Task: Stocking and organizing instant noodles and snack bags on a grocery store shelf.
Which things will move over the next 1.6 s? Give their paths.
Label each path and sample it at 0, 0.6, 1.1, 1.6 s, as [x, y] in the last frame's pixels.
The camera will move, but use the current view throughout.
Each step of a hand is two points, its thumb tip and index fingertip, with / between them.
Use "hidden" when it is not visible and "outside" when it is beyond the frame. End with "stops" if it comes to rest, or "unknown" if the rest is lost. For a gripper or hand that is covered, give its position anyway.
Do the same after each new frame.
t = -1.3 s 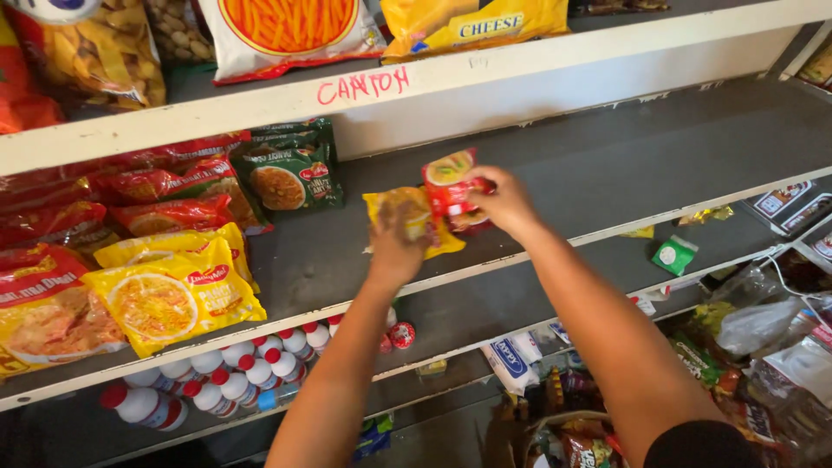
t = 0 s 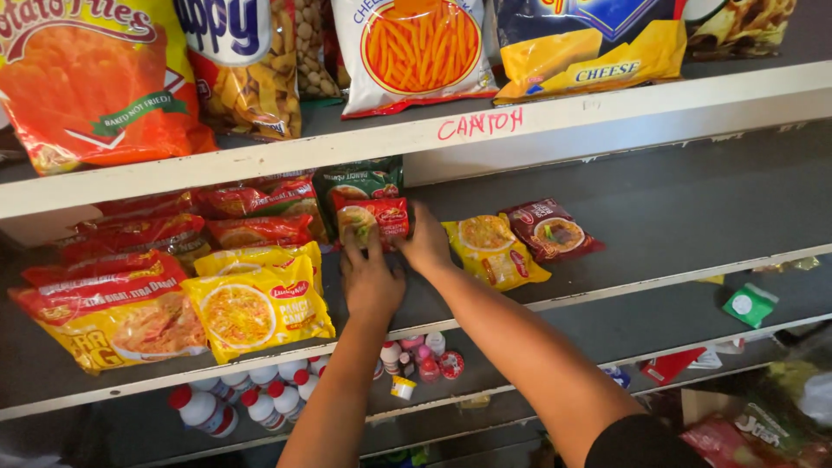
left hand: [397, 268]/[373, 224] [391, 248]/[360, 217] [395, 246]/[370, 222] [399, 248]/[386, 226]
right hand: [392, 233]/[408, 199] [392, 234]/[384, 211] [393, 240]/[390, 221] [485, 245]/[489, 226]

